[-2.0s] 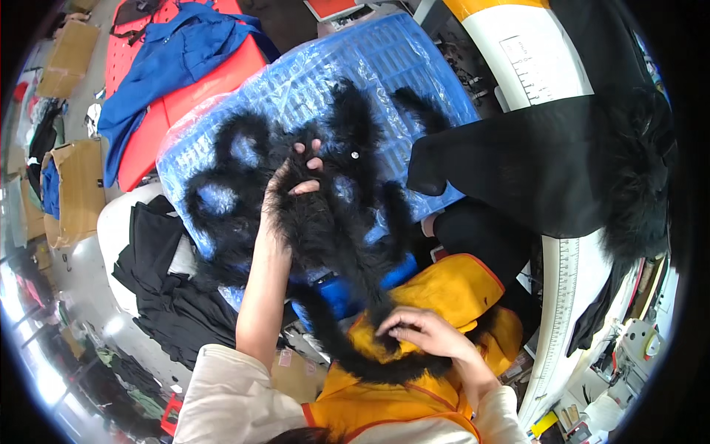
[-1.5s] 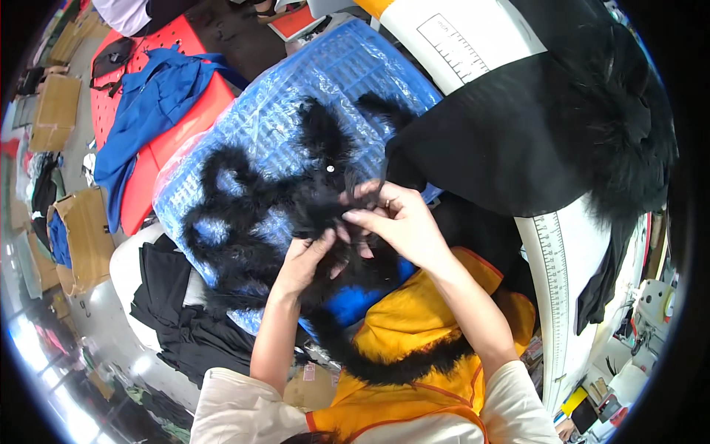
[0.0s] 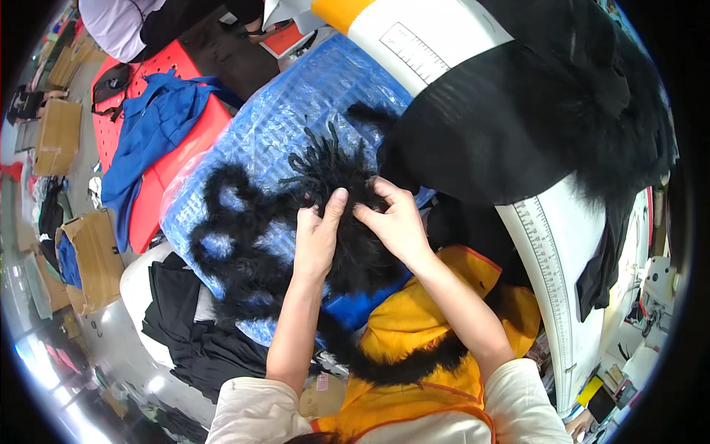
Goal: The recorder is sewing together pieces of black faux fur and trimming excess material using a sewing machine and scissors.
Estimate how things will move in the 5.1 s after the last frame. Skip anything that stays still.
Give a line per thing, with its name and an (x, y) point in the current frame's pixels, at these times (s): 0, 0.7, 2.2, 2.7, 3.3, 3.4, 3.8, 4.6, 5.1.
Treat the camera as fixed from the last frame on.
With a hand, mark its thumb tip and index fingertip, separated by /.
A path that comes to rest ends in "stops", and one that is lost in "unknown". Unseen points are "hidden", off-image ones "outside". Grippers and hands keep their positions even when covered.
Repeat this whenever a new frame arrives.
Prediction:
bunch of black faux fur strips: (346, 216) (343, 231) (516, 367) (522, 372) (515, 376) (517, 381) (475, 367) (493, 367) (500, 393)
short black faux fur piece: (373, 117) (373, 117) (535, 413) (607, 362) (610, 335) stops
yellow-handled scissors: hidden hidden hidden hidden hidden hidden hidden (512, 389) (526, 385)
left hand: (333, 188)/(343, 182) (313, 226)/(323, 231) (554, 326)/(551, 322) (572, 335)/(562, 331) (542, 353)/(531, 359) (543, 363)/(531, 369) (522, 373)/(511, 371) (490, 393)/(489, 388) (514, 398)/(509, 388)
right hand: (354, 208)/(353, 195) (355, 147)/(362, 125) (536, 393)/(547, 378) (599, 374)/(615, 366) (585, 395)/(589, 393) (582, 384)/(585, 384) (579, 408)/(578, 413) (491, 399)/(523, 387) (515, 389)/(533, 376)

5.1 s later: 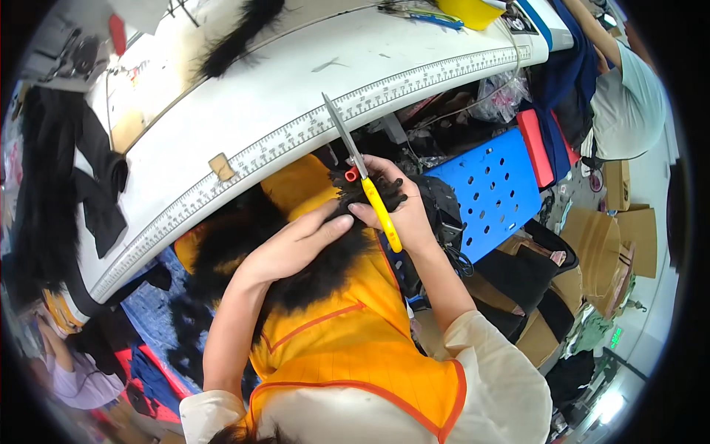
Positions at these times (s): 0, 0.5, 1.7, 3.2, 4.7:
bunch of black faux fur strips: (316, 258) (332, 252) (353, 230) (68, 181) (81, 356)
yellow-handled scissors: (364, 178) (403, 154) (407, 231) hidden hidden
left hand: (354, 223)/(360, 210) (364, 199)/(374, 206) (383, 196)/(375, 192) unknown
right hand: (347, 212)/(354, 160) (373, 185)/(390, 136) (394, 240)/(404, 213) (177, 185)/(143, 39) (257, 295)/(262, 275)

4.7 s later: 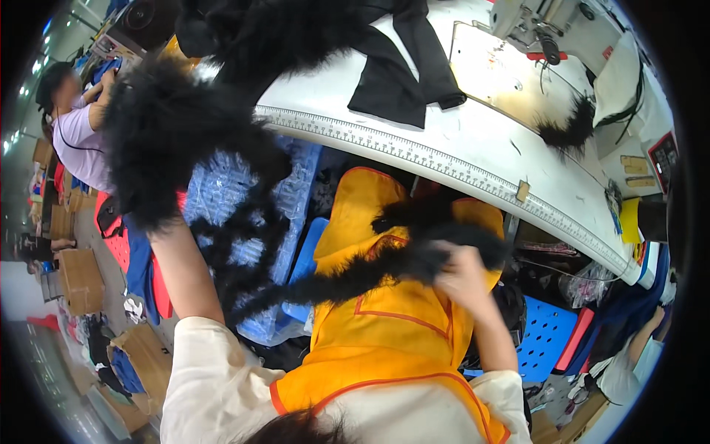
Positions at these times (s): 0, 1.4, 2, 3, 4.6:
bunch of black faux fur strips: (177, 128) (392, 232) (386, 232) (398, 234) (387, 166)
left hand: (127, 126)/(131, 104) (387, 201)/(390, 182) (407, 212)/(410, 195) (393, 227)/(408, 204) (279, 162)/(293, 135)
right hand: (423, 271)/(424, 260) (413, 221)/(393, 215) (417, 222)/(418, 194) (425, 227)/(427, 215) (518, 213)/(521, 215)

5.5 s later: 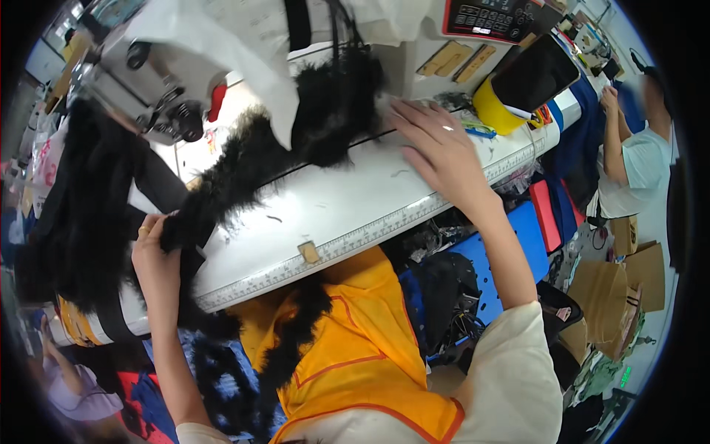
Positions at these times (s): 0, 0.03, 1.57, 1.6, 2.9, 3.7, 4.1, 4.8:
bunch of black faux fur strips: (266, 150) (265, 151) (274, 196) (274, 200) (304, 124) (302, 130) stops
yellow-handled scissors: hidden hidden (311, 285) (310, 285) (421, 135) (569, 168) hidden hidden
black faux fur strip: hidden hidden hidden hidden hidden (270, 262) (187, 272) (237, 342)
left hand: (172, 241)/(166, 222) (171, 242)/(166, 222) (242, 241)/(234, 224) (245, 241)/(237, 225) (237, 162)/(236, 125) (251, 214)/(261, 191) (82, 231)/(93, 214) (226, 348)/(213, 334)
right hand: (414, 143)/(401, 119) (430, 146)/(418, 123) (308, 319)/(313, 265) (307, 316)/(313, 263) (429, 149)/(422, 110) (566, 182)/(573, 160) (534, 99)/(525, 82) (303, 328)/(283, 310)

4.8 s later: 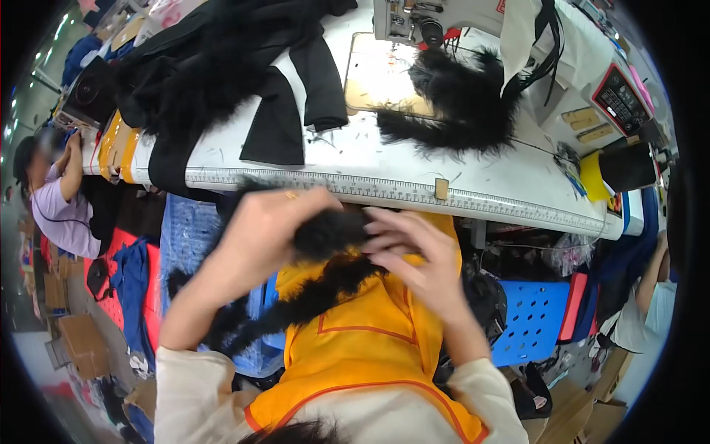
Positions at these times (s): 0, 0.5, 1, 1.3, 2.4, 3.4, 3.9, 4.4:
black faux fur strip: (327, 233) (327, 233) (316, 208) (325, 239) (313, 200) (380, 219) (368, 160) (515, 188)
left hand: (314, 231)/(321, 206) (293, 229)/(296, 212) (196, 186)/(192, 182) (321, 253)/(316, 228) (233, 207)/(225, 184) (322, 244)/(314, 224) (305, 203)/(302, 164) (438, 100)/(455, 73)
right hand: (392, 256)/(388, 227) (392, 210)/(395, 199) (455, 198)/(458, 185) (377, 245)/(365, 243) (451, 211)/(448, 216) (443, 219)/(439, 219) (451, 166)/(453, 140) (522, 212)/(524, 191)

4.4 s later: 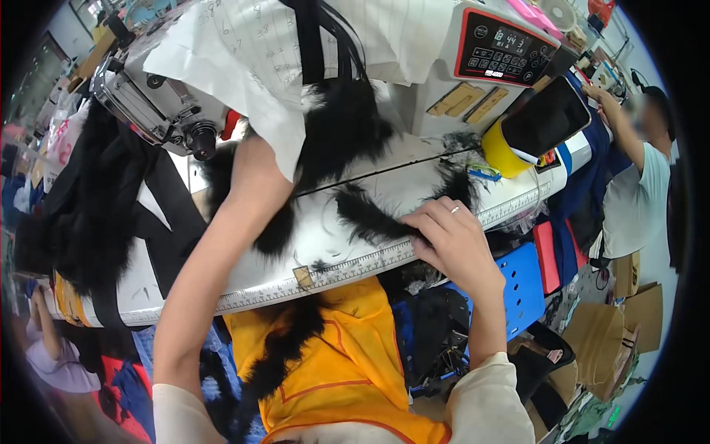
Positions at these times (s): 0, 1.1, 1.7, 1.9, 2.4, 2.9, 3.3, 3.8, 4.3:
black faux fur strip: (399, 222) (306, 193) (299, 204) (293, 211) (312, 199) (329, 203) (320, 195) (317, 192) (254, 176)
black faux fur strip: (250, 194) (202, 218) (159, 209) (220, 205) (217, 190) (216, 180) (214, 164) (214, 165) (199, 181)
left hand: (285, 163)/(289, 126) (184, 226)/(191, 189) (140, 188)/(142, 174) (209, 208)/(209, 191) (212, 194)/(209, 183) (218, 189)/(212, 179) (215, 173)/(211, 163) (215, 172)/(211, 162) (192, 193)/(188, 169)
right hand: (420, 241)/(409, 222) (291, 213)/(266, 200) (310, 217)/(274, 205) (281, 217)/(257, 208) (272, 184)/(250, 172) (262, 174)/(269, 161) (256, 163)/(265, 149) (249, 161)/(277, 158) (273, 180)/(252, 161)

